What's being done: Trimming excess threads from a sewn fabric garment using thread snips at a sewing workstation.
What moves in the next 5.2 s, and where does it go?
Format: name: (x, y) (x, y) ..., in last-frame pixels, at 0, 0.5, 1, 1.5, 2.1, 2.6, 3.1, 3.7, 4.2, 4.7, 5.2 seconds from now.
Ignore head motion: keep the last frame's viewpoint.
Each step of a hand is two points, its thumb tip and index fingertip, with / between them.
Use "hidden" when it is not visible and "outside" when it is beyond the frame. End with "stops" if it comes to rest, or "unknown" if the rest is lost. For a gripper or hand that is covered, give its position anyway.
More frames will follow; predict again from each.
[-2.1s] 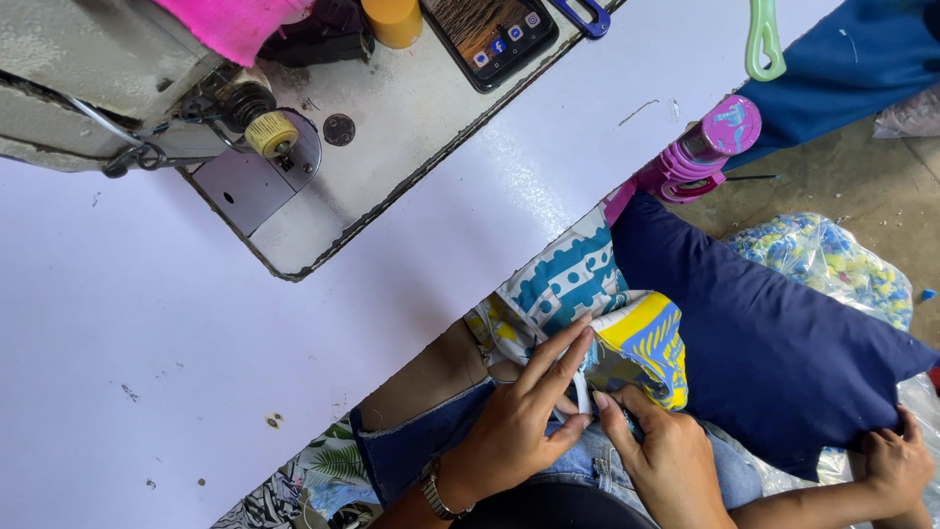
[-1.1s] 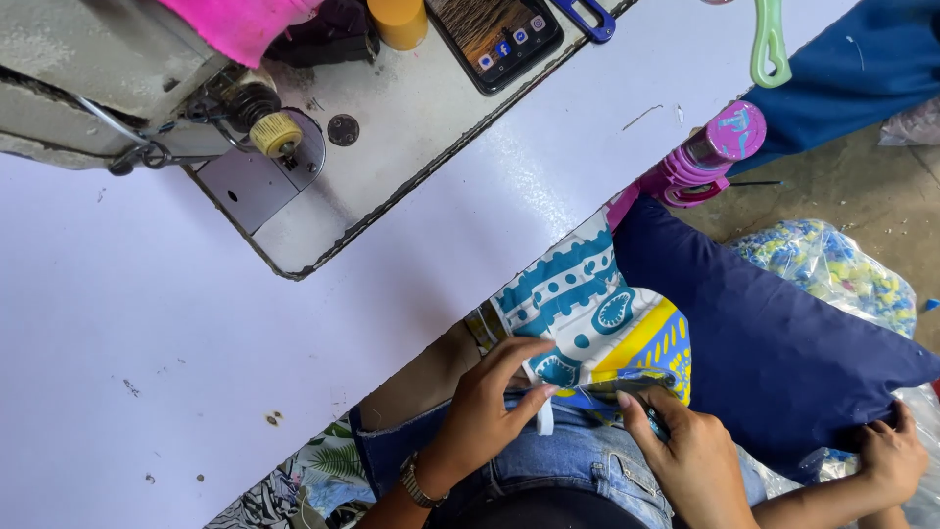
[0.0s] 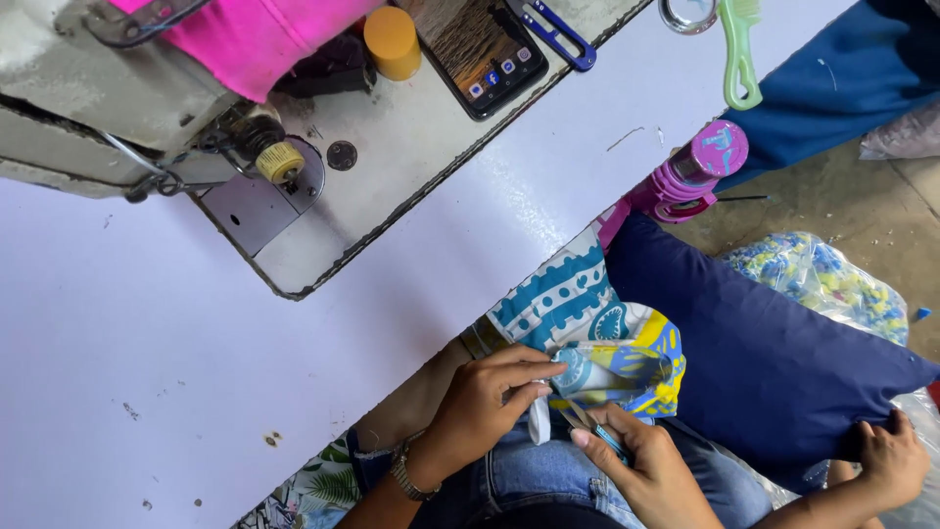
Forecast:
teal-handled thread snips: (596, 432) (586, 420) (587, 418) (586, 417) (585, 413) (601, 414) (626, 399) (572, 402) stops
left hand: (543, 388)/(566, 364) (546, 386)/(570, 360) (552, 390)/(571, 353) (549, 390)/(572, 349) (553, 401)/(566, 336) (567, 414)/(558, 324) (510, 380)/(520, 378) (531, 387)/(550, 353) (539, 392)/(558, 354) (545, 392)/(557, 346) (542, 394)/(557, 340)
right hand: (575, 436)/(572, 440) (564, 419)/(574, 429) (567, 418)/(563, 403) (566, 416)/(567, 409) (569, 417)/(572, 418) (583, 411)/(601, 431) (604, 399)/(614, 407) (557, 411)/(567, 419) (556, 410)/(569, 419) (567, 410)/(572, 412) (561, 409)/(569, 409)

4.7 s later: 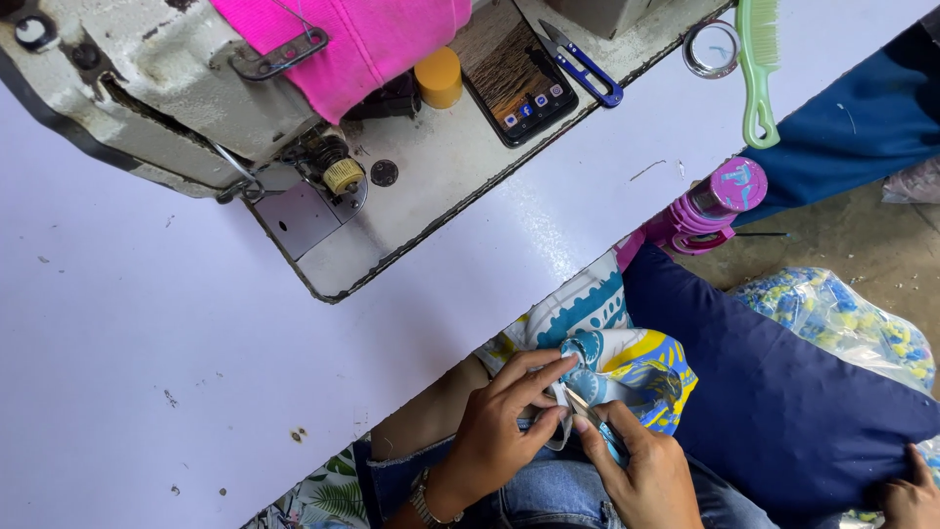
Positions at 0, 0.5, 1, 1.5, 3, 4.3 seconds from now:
teal, yellow and white patterned garment: (609, 347) (616, 343) (618, 341) (611, 340) (597, 352) (592, 356)
teal-handled thread snips: (595, 420) (594, 421) (595, 422) (595, 420) (649, 443) (612, 443)
left hand: (562, 405)/(576, 360) (559, 407)/(576, 354) (566, 417)/(576, 348) (569, 418)/(572, 340) (578, 423)/(588, 406) (568, 431)/(575, 391)
right hand: (581, 426)/(586, 428) (575, 424)/(583, 425) (576, 426)/(587, 426) (578, 426)/(585, 419) (605, 446)/(617, 436) (596, 449)/(615, 452)

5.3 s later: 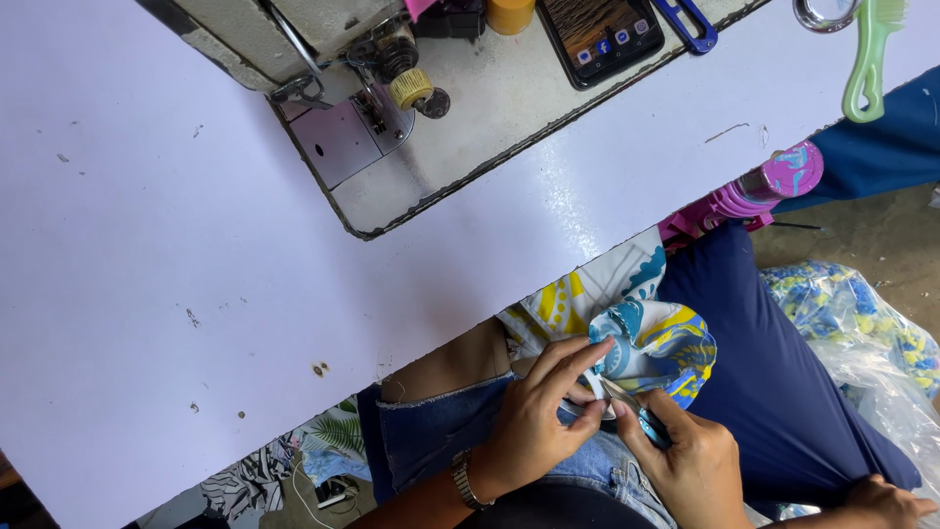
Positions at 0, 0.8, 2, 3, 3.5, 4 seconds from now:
teal-handled thread snips: (636, 411) (635, 410) (646, 406) (670, 427) (624, 405) (625, 401)
left hand: (601, 397)/(611, 345) (601, 406)/(604, 333) (612, 423)/(581, 320) (590, 388)/(596, 353) stops

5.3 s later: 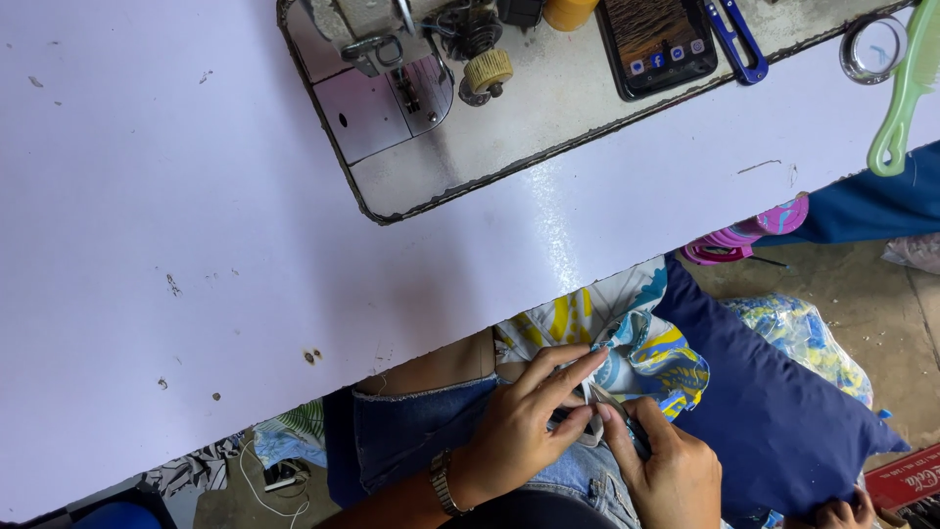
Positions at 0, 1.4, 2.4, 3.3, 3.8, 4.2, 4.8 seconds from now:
teal-handled thread snips: (621, 416) (629, 414) (648, 424) (636, 428) stops
left hand: (588, 402)/(605, 353) (593, 417)/(597, 338) (564, 374)/(577, 350) (596, 401)/(616, 367) (593, 401)/(617, 362) stops

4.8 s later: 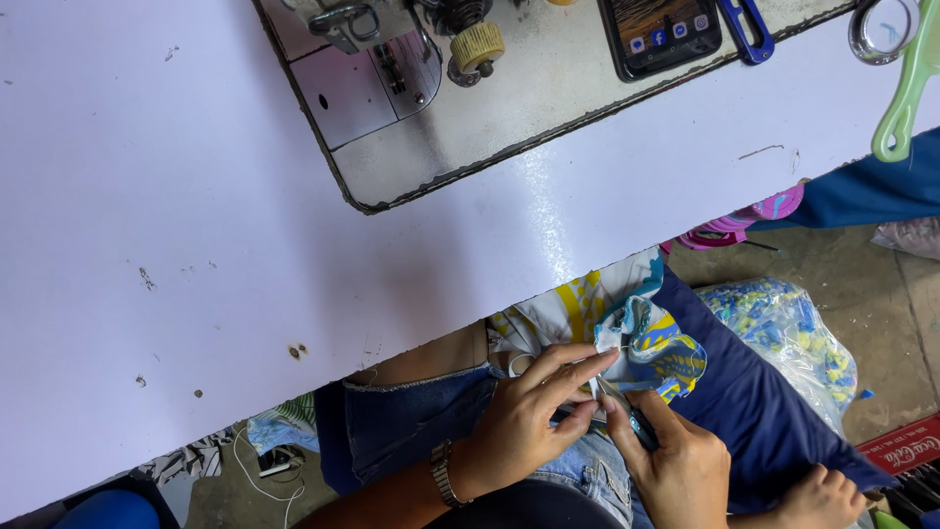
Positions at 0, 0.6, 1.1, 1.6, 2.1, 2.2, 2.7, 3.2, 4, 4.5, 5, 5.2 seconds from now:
teal, yellow and white patterned garment: (629, 320) (629, 319) (630, 319) (628, 320) (616, 322) stops
teal-handled thread snips: (632, 413) (636, 413) (633, 415) (635, 415) (658, 402) (659, 403) (651, 412) (649, 417) (648, 427) (623, 420) stops
left hand: (589, 398)/(613, 353) (591, 398)/(615, 347) (592, 401)/(611, 341) (598, 410)/(611, 339) (581, 403)/(597, 381) (576, 402)/(594, 396) (591, 403)/(602, 380) (588, 390)/(597, 354) (567, 385)/(597, 388) (580, 388)/(596, 365) stops
right hand: (611, 407)/(623, 407) (616, 406)/(623, 407) (613, 407)/(622, 409) (614, 404)/(622, 409) (607, 398)/(641, 406) (609, 397)/(641, 406) (606, 405)/(640, 416) (600, 404)/(635, 421) (597, 411)/(628, 420) (608, 423)/(620, 416) stops

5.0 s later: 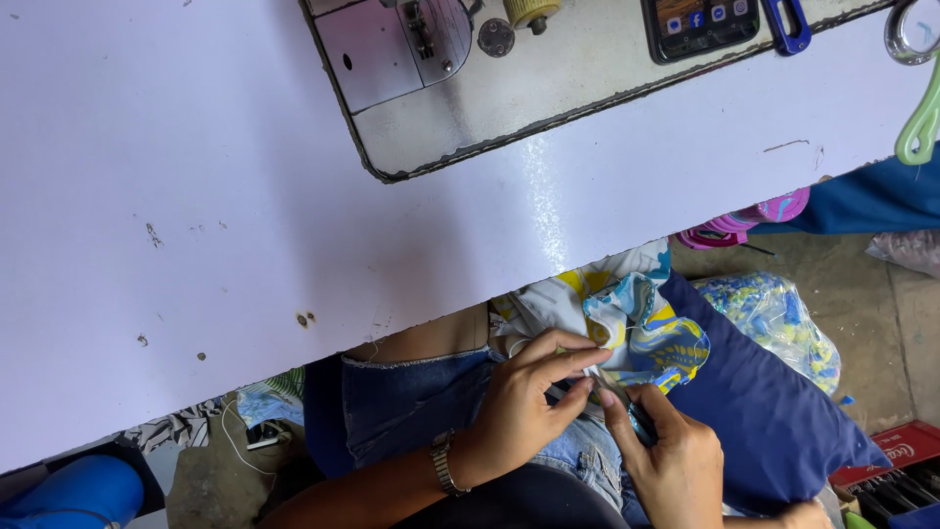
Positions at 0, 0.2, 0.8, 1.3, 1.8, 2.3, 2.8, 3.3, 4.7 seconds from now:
teal-handled thread snips: (627, 406) (624, 403) (626, 404) (627, 403) (632, 405) (632, 406) (632, 405) (633, 407) (639, 382)
left hand: (589, 376)/(613, 350) (587, 376)/(615, 350) (584, 376)/(612, 341) (587, 380)/(616, 342) (588, 383)/(617, 340) (590, 386)/(618, 340) (590, 388)/(620, 336) (594, 390)/(618, 328) (584, 392)/(577, 348)
right hand: (607, 402)/(618, 406) (604, 400)/(618, 408) (605, 399)/(617, 408) (607, 399)/(621, 411) (610, 398)/(623, 410) (609, 401)/(624, 411) (610, 401)/(623, 409) (610, 400)/(623, 404) (591, 381)/(621, 396)

